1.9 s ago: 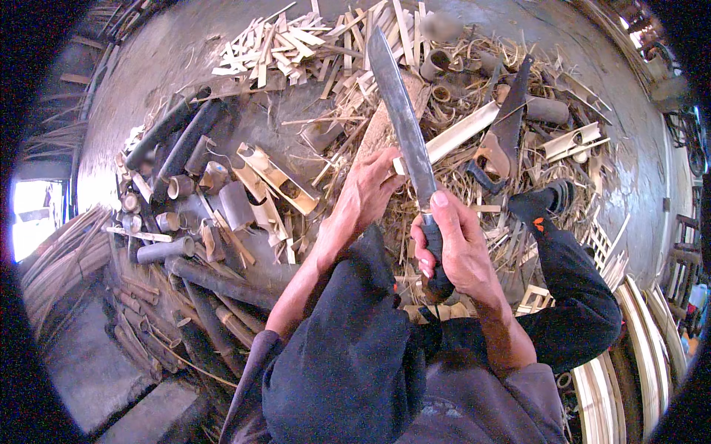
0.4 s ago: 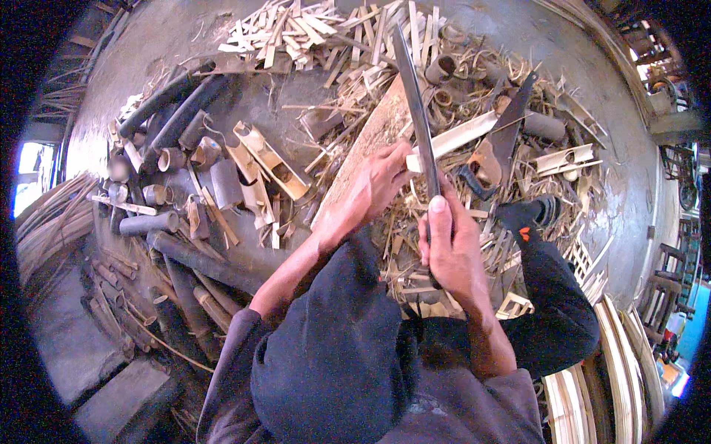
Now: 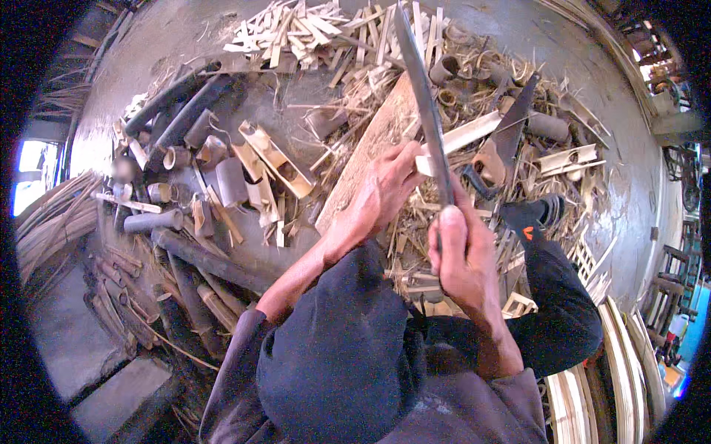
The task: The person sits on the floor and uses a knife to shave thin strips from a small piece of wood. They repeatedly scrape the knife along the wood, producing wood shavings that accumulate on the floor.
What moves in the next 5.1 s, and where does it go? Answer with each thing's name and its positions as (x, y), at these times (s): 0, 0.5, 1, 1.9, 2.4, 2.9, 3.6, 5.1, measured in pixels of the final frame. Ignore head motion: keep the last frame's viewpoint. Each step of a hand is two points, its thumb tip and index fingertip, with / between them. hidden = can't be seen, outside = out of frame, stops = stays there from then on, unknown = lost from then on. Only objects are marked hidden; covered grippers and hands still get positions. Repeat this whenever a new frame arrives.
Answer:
large knife with black handle: (433, 139) (339, 168) (345, 175) (379, 200) (429, 183) (441, 150) (445, 151) (449, 136)
narrow pale bamboo strip: (422, 166) (359, 187) (342, 173) (329, 170) (367, 149) (414, 160) (422, 164) (432, 164)
left hand: (425, 176)/(422, 156) (327, 197)/(342, 211) (288, 166)/(287, 180) (255, 157)/(263, 167) (342, 127)/(366, 126) (414, 157)/(418, 165) (420, 155)/(426, 168) (424, 153)/(429, 169)
right hand: (444, 214)/(444, 175) (370, 225)/(373, 215) (356, 220)/(356, 231) (391, 225)/(392, 235) (422, 197)/(427, 164) (461, 182)/(433, 217) (468, 185)/(441, 231) (453, 211)/(450, 172)

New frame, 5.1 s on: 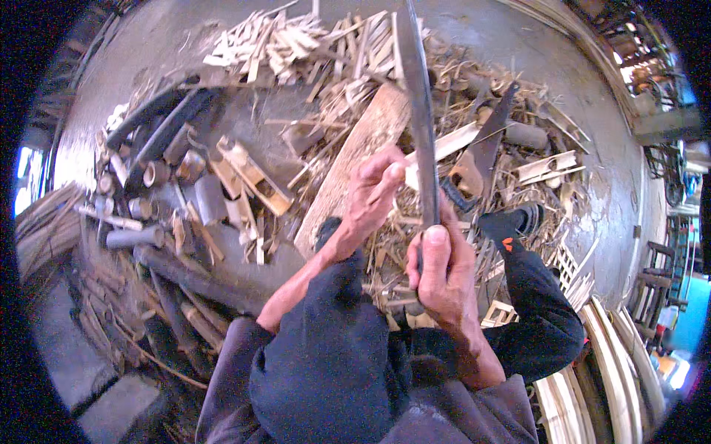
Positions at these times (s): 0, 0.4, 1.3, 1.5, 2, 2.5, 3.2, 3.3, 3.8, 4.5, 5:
large knife with black handle: (425, 150) (393, 168) (328, 179) (301, 194) (296, 200) (315, 194) (332, 189) (331, 193) (342, 191) (375, 218) (376, 211)
narrow pale bamboo strip: (409, 176) (395, 194) (355, 203) (348, 204) (342, 204) (347, 198) (352, 195) (350, 195) (343, 197) (297, 182) (286, 162)
left hand: (401, 166)/(406, 181) (390, 176)/(394, 183) (348, 217)/(305, 177) (321, 226)/(304, 203) (311, 230)/(302, 213) (318, 218)/(310, 203) (331, 208)/(308, 205) (326, 208)/(305, 206) (316, 218)/(296, 214) (247, 165)/(248, 169) (227, 161)/(221, 161)
right hand: (430, 228)/(427, 186) (410, 222)/(408, 190) (347, 244)/(360, 212) (330, 256)/(338, 238) (334, 256)/(342, 239) (340, 242)/(344, 230) (355, 227)/(360, 220) (346, 235)/(348, 228) (363, 226)/(369, 221) (377, 245)/(382, 235) (384, 246)/(395, 246)

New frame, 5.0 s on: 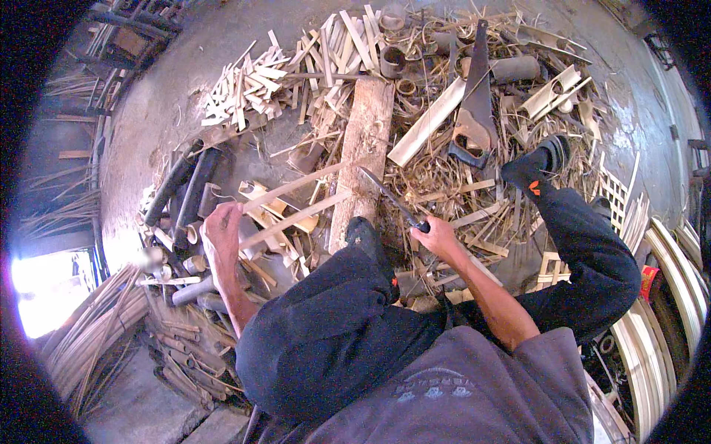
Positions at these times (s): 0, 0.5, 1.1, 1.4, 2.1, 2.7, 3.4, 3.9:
large knife with black handle: (396, 200) (340, 211) (359, 190) (353, 196) (386, 195) (374, 167) (358, 158) (358, 155)
narrow pale bamboo strip: (287, 188) (308, 191) (306, 191) (299, 195) (315, 44) hidden hidden hidden
narrow pale bamboo strip: (294, 219) (320, 206) (320, 206) (320, 206) (320, 206) (295, 158) (358, 174) (363, 170)
left hand: (236, 205)/(234, 207) (266, 198)/(275, 205) (262, 198)/(275, 200) (262, 203)/(277, 204) (313, 139)/(308, 128) (307, 153)/(303, 134) (350, 170)/(365, 176) (357, 166)/(370, 162)
right hand: (413, 231)/(426, 227) (360, 238)/(372, 236) (372, 214)/(386, 215) (374, 218)/(389, 221) (399, 217)/(410, 228) (390, 203)/(394, 193) (388, 184)/(388, 229) (386, 183)/(381, 219)

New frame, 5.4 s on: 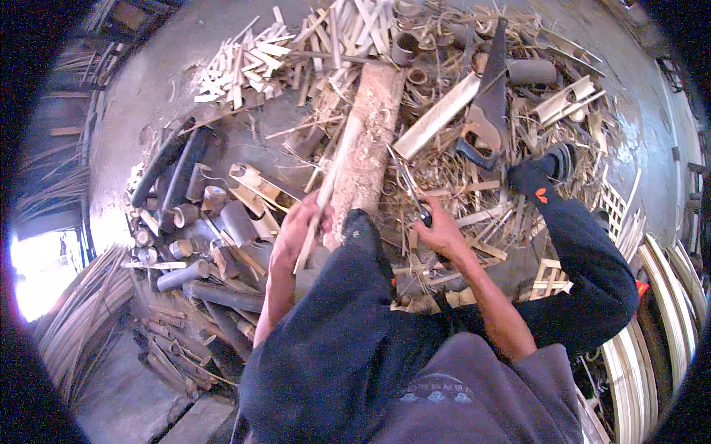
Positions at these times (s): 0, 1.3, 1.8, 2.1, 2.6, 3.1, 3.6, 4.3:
large knife with black handle: (411, 189) (315, 220) (353, 217) (351, 210) (386, 196) (377, 191) (376, 191) (379, 198)
narrow pale bamboo strip: (327, 191) (321, 200) (317, 193) (318, 193) (307, 184) (313, 208) (311, 193) (320, 200)
left hand: (318, 204)/(330, 195) (286, 211)/(291, 202) (288, 209)/(293, 198) (291, 203)/(295, 192) (318, 172)/(321, 161) (276, 187)/(323, 199) (248, 217)/(280, 192) (284, 213)/(301, 202)
right hand: (417, 220)/(426, 197) (361, 246)/(371, 240) (379, 234)/(388, 236) (382, 234)/(391, 230) (403, 215)/(407, 227) (393, 219)/(403, 218) (393, 218)/(404, 220) (391, 225)/(400, 223)

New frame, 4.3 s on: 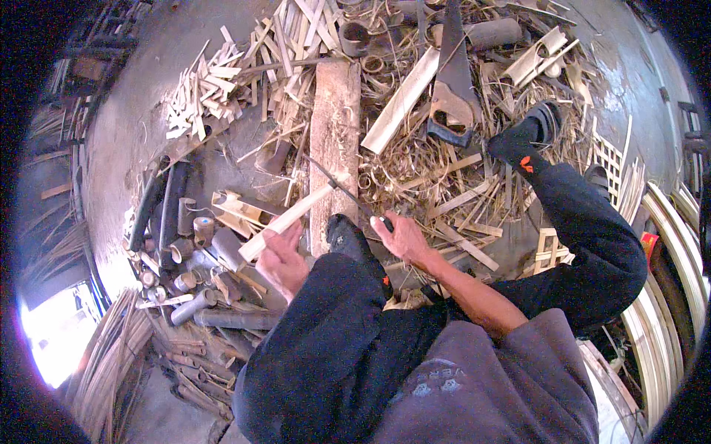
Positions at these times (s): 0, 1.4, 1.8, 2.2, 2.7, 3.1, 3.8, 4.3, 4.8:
large knife with black handle: (353, 198) (394, 195) (384, 196) (373, 192) (408, 148) (351, 128) (284, 153) (291, 163) (287, 141)
narrow pale bamboo strip: (289, 218) (237, 95) hidden hidden hidden hidden hidden hidden hidden
wide split bamboo section: (401, 100) (401, 100) (404, 94) (402, 90) (280, 119) (260, 163) (305, 165) (314, 169) (304, 173)
left hand: (257, 239)/(274, 221) (228, 156)/(243, 133) (378, 131)/(367, 116) (386, 137)/(375, 116) (305, 141)/(311, 134) (259, 155)/(254, 150) (322, 162)/(314, 156) (329, 166)/(323, 155) (321, 170)/(299, 153)
right hand: (370, 223)/(381, 218) (392, 206)/(406, 203) (390, 210)/(402, 215) (386, 214)/(398, 215) (409, 174)/(412, 186) (380, 179)/(379, 173) (332, 205)/(322, 181) (339, 223)/(340, 192) (336, 201)/(341, 179)

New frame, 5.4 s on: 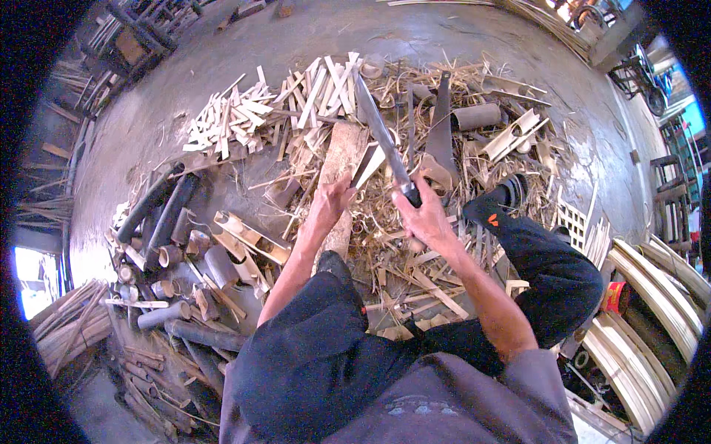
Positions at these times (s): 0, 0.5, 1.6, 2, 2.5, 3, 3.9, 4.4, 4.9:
large knife with black handle: (389, 150) (369, 222) (325, 204) (394, 140) (335, 185) (322, 217) (362, 190) (310, 229) (325, 218)
wide split bamboo section: (370, 166) (388, 145) (396, 157) stops
bamboo strip with dark outer skin: hidden (306, 174) (313, 216) (318, 232) (292, 209) (314, 200) (299, 217) (306, 207) (322, 203)
left hand: (352, 190)/(350, 183) (322, 188)/(319, 184) (310, 235)/(319, 237) (308, 264)/(319, 258) (312, 215)/(313, 204) (305, 226)/(315, 230) (310, 239)/(310, 234) (310, 246)/(314, 244) (321, 253)/(323, 253)
right hand: (396, 199)/(403, 182) (378, 251)/(384, 246) (371, 216)/(377, 202) (397, 176)/(403, 170) (351, 212)/(359, 207) (367, 211)/(370, 206) (389, 216)/(398, 206) (355, 229)/(357, 213) (370, 218)/(374, 206)

